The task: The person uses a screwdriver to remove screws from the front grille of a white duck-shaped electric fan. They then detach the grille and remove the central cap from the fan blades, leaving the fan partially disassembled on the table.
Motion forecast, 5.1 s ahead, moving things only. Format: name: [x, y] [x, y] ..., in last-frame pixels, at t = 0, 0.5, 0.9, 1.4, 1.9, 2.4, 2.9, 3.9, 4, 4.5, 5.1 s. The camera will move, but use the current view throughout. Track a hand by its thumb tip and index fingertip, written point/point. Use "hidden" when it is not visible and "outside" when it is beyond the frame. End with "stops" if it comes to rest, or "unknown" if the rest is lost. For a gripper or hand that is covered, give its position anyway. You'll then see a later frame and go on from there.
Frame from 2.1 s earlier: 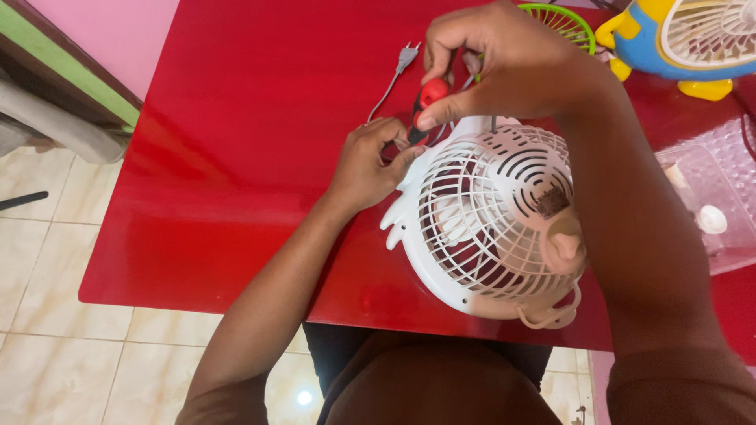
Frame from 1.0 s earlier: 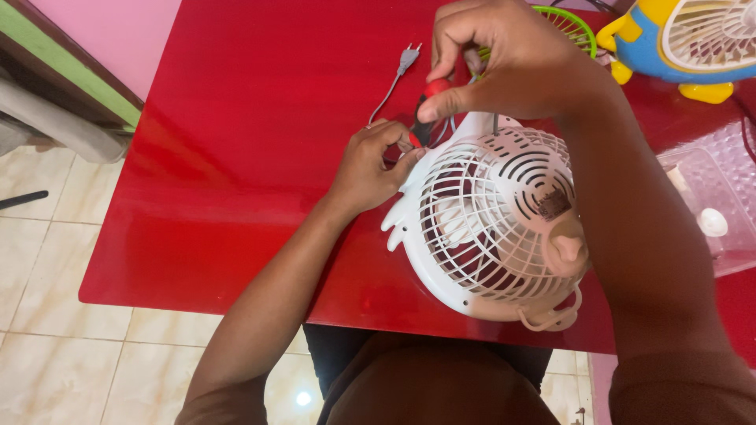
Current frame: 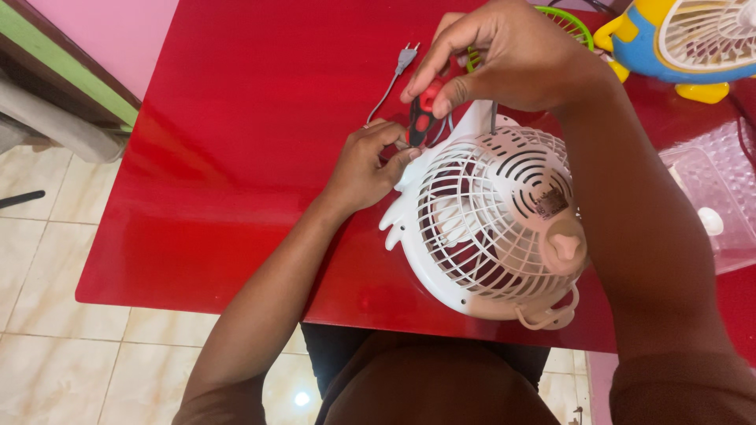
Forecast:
white duck-shaped fan: [489, 222] [488, 220] [491, 223] [492, 223] [490, 226] [496, 231] [498, 218] [506, 139] [503, 140] [489, 157] [491, 188]
red and black screwdriver: [422, 118] [421, 117] [422, 119] [425, 117] [418, 121] [540, 9] [653, 161] [676, 168] [683, 175] [730, 169] [630, 187]
left hand: [419, 153]/[410, 147] [420, 151]/[411, 146] [420, 154]/[414, 148] [422, 152]/[416, 149] [419, 155]/[416, 153] [440, 273]/[449, 174] [417, 295]/[504, 256] [416, 217]/[389, 148] [415, 205]/[380, 146] [389, 180]/[356, 131] [336, 141]/[355, 122]
right hand: [439, 114]/[417, 93] [429, 129]/[440, 87] [441, 115]/[415, 89] [427, 117]/[443, 82] [437, 121]/[416, 90] outside [630, 135]/[614, 151] [661, 106]/[628, 105] [664, 111]/[636, 93] [664, 146]/[651, 127] [595, 145]/[578, 153]

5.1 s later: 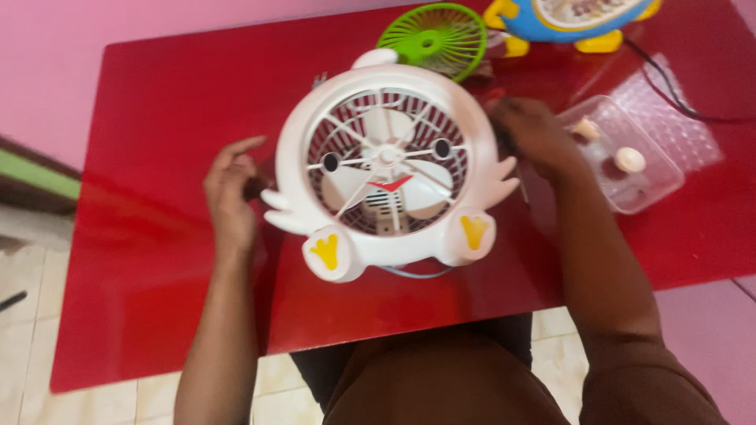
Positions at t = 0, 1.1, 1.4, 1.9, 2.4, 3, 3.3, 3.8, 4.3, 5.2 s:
white duck-shaped fan: [387, 169] [387, 169] [387, 169] [390, 167] [367, 158] [370, 161] [369, 163] [374, 175] [383, 171] [392, 177]
red and black screwdriver: [506, 139] [531, 171] stops
clear plastic container: [618, 153] [618, 153] [618, 153] [618, 153] [584, 141] [555, 139] [533, 151] [531, 167] [581, 157] [581, 157]
small white hub knob: [586, 130] [527, 93] [392, 149] [381, 150] [363, 146] [366, 150] [367, 153] [373, 161] [379, 157] [386, 161]
round cream cap: [630, 159] [630, 159] [630, 159] [630, 159] [630, 159] [554, 169] [567, 185] stops
left hand: [248, 165]/[264, 144] [365, 135]/[363, 105] [377, 150]/[379, 139] [375, 151]/[376, 142] [365, 134]/[354, 142] [368, 137]/[350, 145] [370, 139]/[359, 148] [382, 152]/[375, 142] [393, 140]/[392, 115] [363, 167]/[356, 156]
right hand: [491, 112]/[482, 123] [530, 107]/[547, 77] [398, 166]/[405, 150] [376, 168]/[393, 148] [619, 163]/[638, 156] [552, 182]/[545, 176] [531, 144]/[537, 140] [525, 153]/[529, 148] [407, 130]/[411, 124] [432, 74]/[445, 74]

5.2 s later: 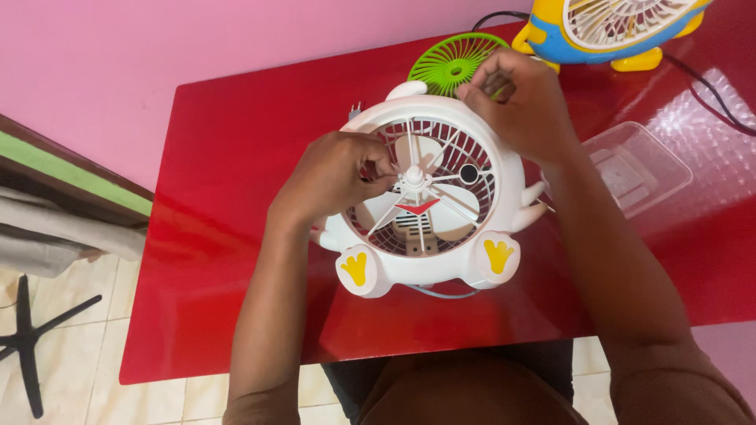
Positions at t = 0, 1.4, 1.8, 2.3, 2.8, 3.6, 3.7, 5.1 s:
white duck-shaped fan: [419, 192] [418, 190] [416, 191] [416, 192] [417, 189] [409, 188] [409, 187] [401, 180]
clear plastic container: [622, 172] [622, 172] [622, 172] [622, 172] [622, 172] [622, 172] [622, 172] [593, 154]
small white hub knob: [413, 177] [409, 175] [408, 175] [407, 176] [407, 174] [400, 171] stops
left hand: [391, 183]/[385, 172] [394, 181]/[389, 175] [393, 180]/[391, 178] [390, 181]/[387, 181] [389, 183]/[387, 183] [384, 178]/[382, 179] [378, 179]/[380, 180] [383, 167]/[377, 173]
right hand: [460, 91]/[472, 91] [432, 125]/[440, 118] [432, 126]/[440, 119] [430, 129]/[440, 121] [431, 131]/[440, 122] [423, 139]/[432, 128] [443, 121]/[450, 115] [556, 194]/[576, 194]

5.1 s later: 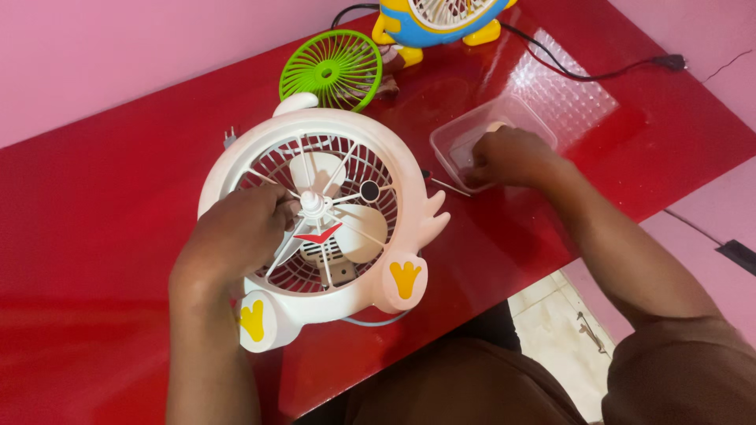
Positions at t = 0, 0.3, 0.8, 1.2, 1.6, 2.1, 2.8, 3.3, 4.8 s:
white duck-shaped fan: [314, 215] [313, 216] [323, 216] [330, 216] [328, 215] [327, 211] [329, 212] [328, 215] [322, 219]
clear plastic container: [490, 142] [505, 162] [519, 160] stops
left hand: [291, 207]/[289, 213] [290, 208]/[289, 212] [299, 206]/[297, 208] [297, 210]/[300, 211] [296, 208]/[303, 209] [302, 205]/[303, 205] [303, 204]/[303, 206] [307, 205]/[300, 211] [299, 210]/[297, 212]
right hand: [471, 180]/[488, 175] [481, 149]/[485, 148] [468, 169]/[470, 164] [459, 142]/[467, 130] [336, 204]/[326, 192] [351, 204]/[338, 192] [348, 209]/[335, 199] [361, 210]/[344, 199] [357, 220]/[336, 203]

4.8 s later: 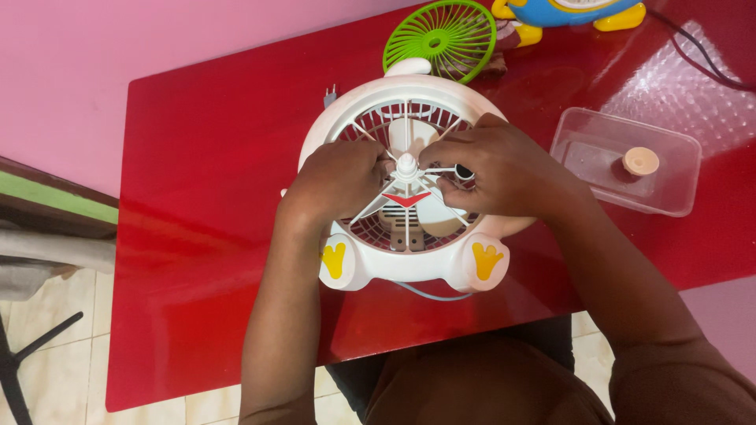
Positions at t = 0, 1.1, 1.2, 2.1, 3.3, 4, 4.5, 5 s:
white duck-shaped fan: [406, 181] [409, 170] [408, 175] [430, 177] [428, 181] [430, 179] [424, 182] [421, 180]
red and black screwdriver: hidden hidden hidden [457, 61] [444, 84] [456, 88] [455, 80] [478, 78]
small white hub knob: [406, 164] [402, 157] [401, 161] [432, 162] [429, 168] [432, 166] [427, 172] [426, 172]
left hand: [384, 168]/[380, 170] [382, 160]/[377, 165] [387, 160]/[383, 163] [444, 154]/[448, 148] [439, 157]/[441, 138] [442, 158]/[426, 132] [441, 159]/[438, 139] [440, 160]/[432, 148]
right hand: [444, 188]/[427, 166] [497, 156]/[503, 138] [501, 169]/[501, 144] [432, 93]/[444, 30] [425, 117]/[427, 71] [454, 99]/[418, 74] [437, 121]/[417, 44] [414, 115]/[430, 83]

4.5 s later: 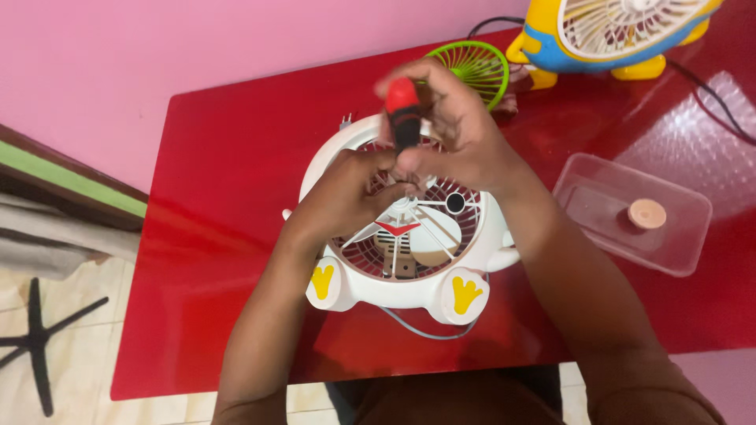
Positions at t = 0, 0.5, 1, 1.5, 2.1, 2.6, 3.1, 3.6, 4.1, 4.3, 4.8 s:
red and black screwdriver: [405, 130] [431, 127] [414, 127] [401, 133] [408, 133] [407, 132] [410, 134] [408, 134] stops
right hand: [397, 162]/[388, 92] [382, 154]/[400, 125] [401, 145]/[418, 91] [396, 145]/[379, 91] [430, 129]/[400, 101] [417, 132]/[406, 91] [412, 128]/[404, 82] [409, 141]/[406, 84] [412, 143]/[397, 89] [422, 134]/[391, 98] [403, 145]/[390, 104]

